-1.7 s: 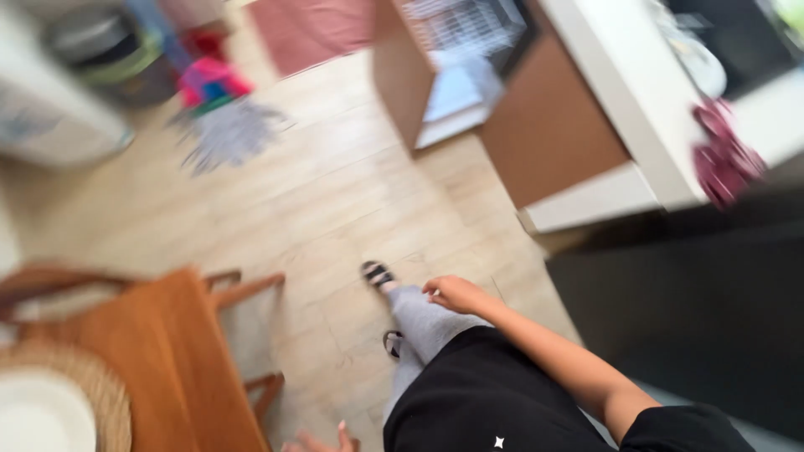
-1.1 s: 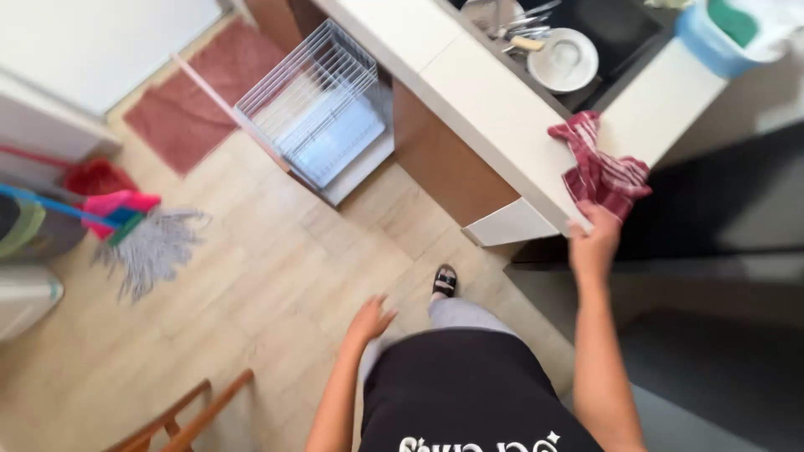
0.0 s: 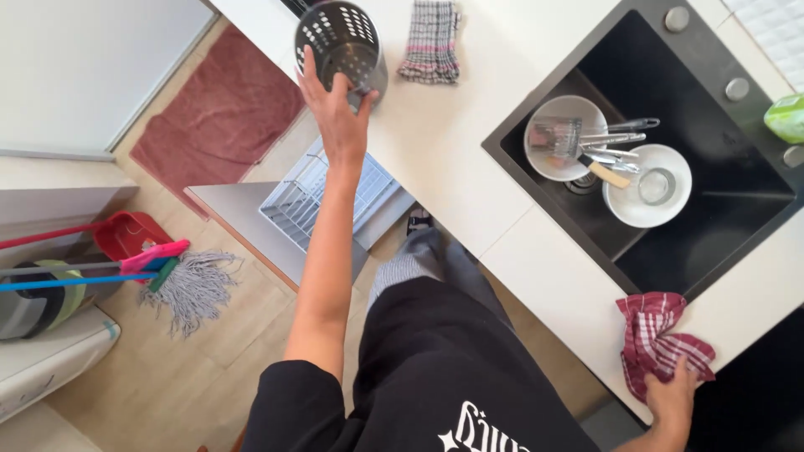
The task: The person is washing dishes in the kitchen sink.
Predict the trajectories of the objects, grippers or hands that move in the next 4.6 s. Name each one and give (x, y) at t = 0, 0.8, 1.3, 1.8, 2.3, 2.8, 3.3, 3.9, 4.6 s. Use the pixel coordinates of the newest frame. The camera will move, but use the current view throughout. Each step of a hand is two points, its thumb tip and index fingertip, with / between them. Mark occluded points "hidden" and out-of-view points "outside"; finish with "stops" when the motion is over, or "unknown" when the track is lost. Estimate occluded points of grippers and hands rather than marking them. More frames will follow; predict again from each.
red checked dish towel: (660, 343) (696, 377) (674, 414) (722, 428) outside outside outside outside outside
small grey plaid cloth: (431, 43) (483, 20) (612, 284) (614, 276) stops
perforated steel utensil holder: (342, 56) outside stops
left hand: (373, 95)/(351, 89) (493, 67)/(503, 47) (588, 318)/(612, 305) (714, 410)/(698, 404) outside/(705, 434) (757, 447)/(751, 440) (723, 416)/(718, 382) (746, 446)/(737, 449) outside
right hand: (644, 377)/(682, 357) (652, 386)/(712, 395) (689, 425)/(689, 426) outside/(758, 429) outside outside outside outside outside

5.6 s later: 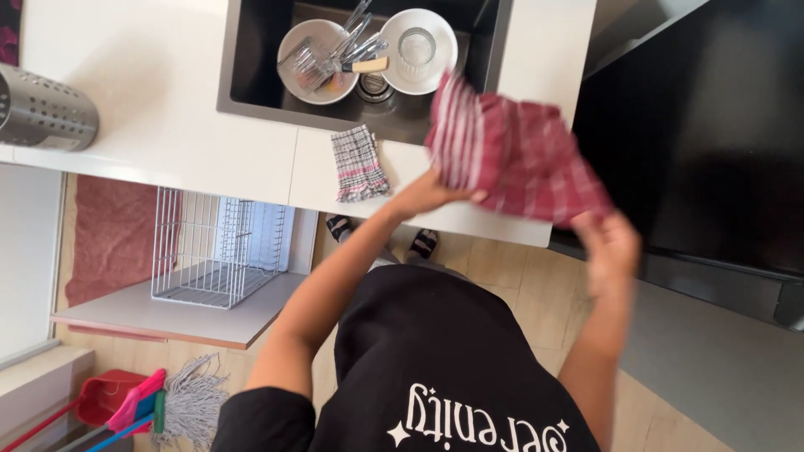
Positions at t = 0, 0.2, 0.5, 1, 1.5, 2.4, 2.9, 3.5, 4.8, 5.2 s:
red checked dish towel: (513, 153) (488, 189) (487, 189) (490, 180) (514, 171) (517, 166) (510, 157) (515, 201) (474, 158) (474, 158)
small grey plaid cloth: (359, 163) (359, 163) (359, 163) (359, 163) (359, 163) (359, 163) (359, 163) (391, 160) (443, 178) (443, 178)
left hand: (479, 196)/(475, 171) (445, 221)/(424, 220) (440, 188)/(416, 188) (436, 183)/(407, 162) (489, 206)/(492, 185) (487, 174)/(487, 166) (482, 148)/(463, 125) (412, 195)/(394, 158) (312, 93)/(291, 49) (308, 94)/(288, 51)
right hand: (581, 215)/(583, 210) (531, 248)/(536, 243) (531, 191)/(553, 181) (542, 168)/(572, 161) (498, 205)/(509, 176) (558, 181)/(562, 176) (480, 167)/(488, 135) (497, 192)/(507, 169) outside outside

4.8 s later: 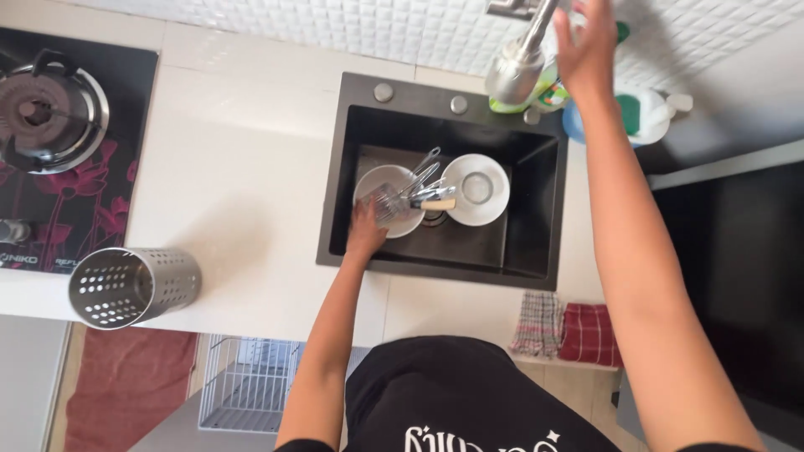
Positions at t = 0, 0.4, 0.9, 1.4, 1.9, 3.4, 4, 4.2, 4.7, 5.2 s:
clear dish soap bottle with green cap: (553, 93) (553, 93) (553, 93) (553, 93) (553, 93) (553, 93) (605, 146) (569, 245) (487, 291) (490, 300)
steel faucet handle: (565, 8) (558, 9) (554, 6) (550, 2) outside outside outside outside hidden hidden
left hand: (387, 230)/(370, 194) (384, 232)/(368, 196) (375, 233)/(362, 212) (384, 301)/(356, 274) (375, 309)/(351, 279) (547, 208)/(534, 172) (597, 186)/(588, 135) (593, 256)/(598, 217) (484, 286)/(476, 268) (471, 298)/(481, 291)
right hand: (562, 23)/outside (551, 12)/(558, 6) (563, 29)/(573, 45) (536, 6)/(533, 20) (638, 96)/(646, 87) (569, 122)/(586, 101) (591, 140)/(617, 128) (545, 244)/(572, 218) (477, 308)/(494, 277) (476, 313)/(489, 283)

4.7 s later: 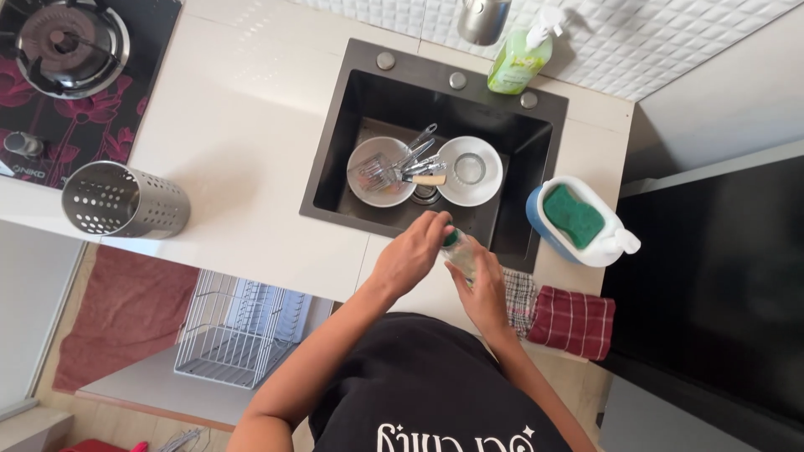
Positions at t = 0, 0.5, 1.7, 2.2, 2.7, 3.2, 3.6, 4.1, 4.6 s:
clear dish soap bottle with green cap: (462, 255) (463, 263) (729, 269) (724, 262) (698, 224) (688, 208) (688, 206) (678, 206) (682, 240)
left hand: (452, 235)/(447, 218) (436, 241)/(447, 238) (417, 285)/(406, 254) (406, 305)/(390, 251) (407, 304)/(390, 250) (407, 303)/(391, 250) (407, 304)/(391, 251) (407, 304)/(390, 251) (423, 288)/(404, 243)
right hand: (448, 265)/(468, 237) (447, 271)/(462, 242) (721, 266)/(720, 246) (721, 259)/(733, 243) (668, 220)/(691, 208) (656, 203)/(671, 191) (656, 202)/(670, 192) (646, 201)/(663, 192) (682, 227)/(669, 214)

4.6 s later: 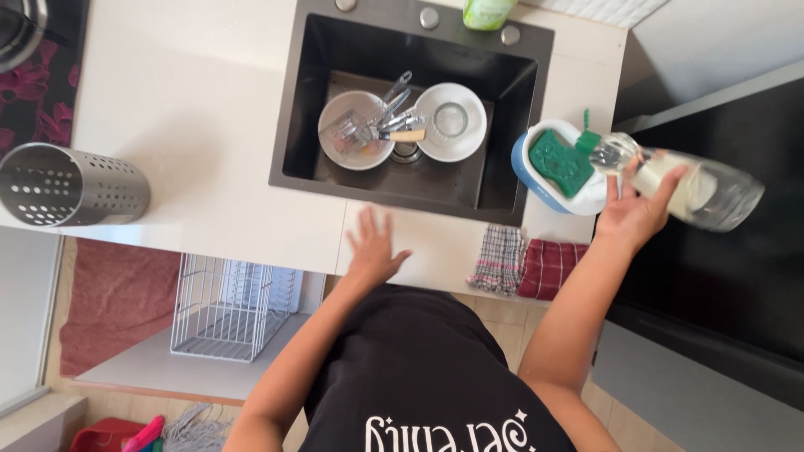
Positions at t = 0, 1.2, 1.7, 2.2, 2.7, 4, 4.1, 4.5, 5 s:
blue and white caddy with green sponge: (560, 167) (560, 167) (560, 167) (560, 167) (552, 174) (413, 68) (418, 60) (424, 58) (426, 68)
clear dish soap bottle with green cap: (678, 183) (457, 120) outside (564, 6) (556, 13) stops
left hand: (410, 254)/(387, 208) (495, 99)/(489, 61) (447, 184)/(439, 155) (425, 206)/(419, 181) (488, 210)/(477, 178) (408, 84)/(380, 66) (412, 77)/(388, 63) (415, 75)/(393, 63) (418, 87)/(396, 73)
right hand: (679, 169)/(664, 155) (435, 159)/(451, 128) (568, 8)/outside (558, 41)/outside (583, 186)/(591, 179) outside outside outside outside

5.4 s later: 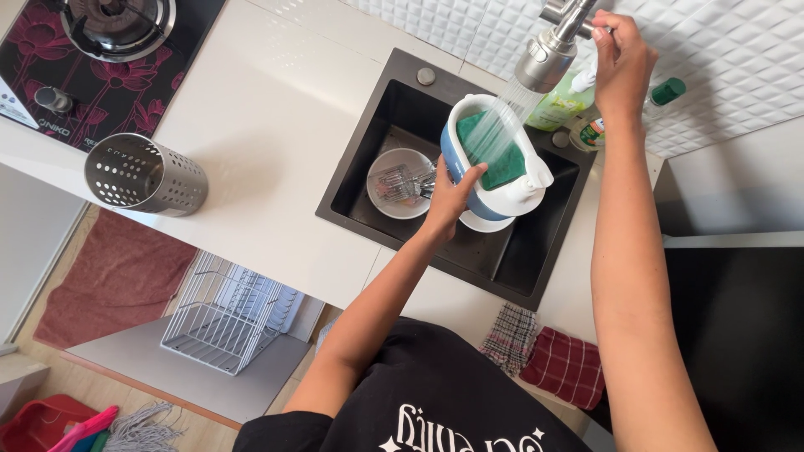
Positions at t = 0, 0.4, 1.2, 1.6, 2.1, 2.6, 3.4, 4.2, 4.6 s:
blue and white caddy with green sponge: (494, 157) (493, 158) (494, 162) (502, 178) (577, 235) (629, 202) (623, 202) (623, 173) (624, 173)
left hand: (483, 169)/(458, 149) (482, 171)/(455, 149) (481, 178)/(456, 153) (489, 194)/(466, 167) (553, 250)/(524, 225) (446, 257)/(445, 243) (439, 246)/(439, 232) (425, 245)/(424, 231) (426, 248)/(426, 234)
right hand: (599, 31)/(599, 20) (598, 27)/(600, 20) outside (579, 79)/(586, 71) (591, 225)/(585, 227) (636, 189)/(635, 186) (701, 208)/(726, 201) (644, 178)/(647, 178) (648, 171)/(654, 166)

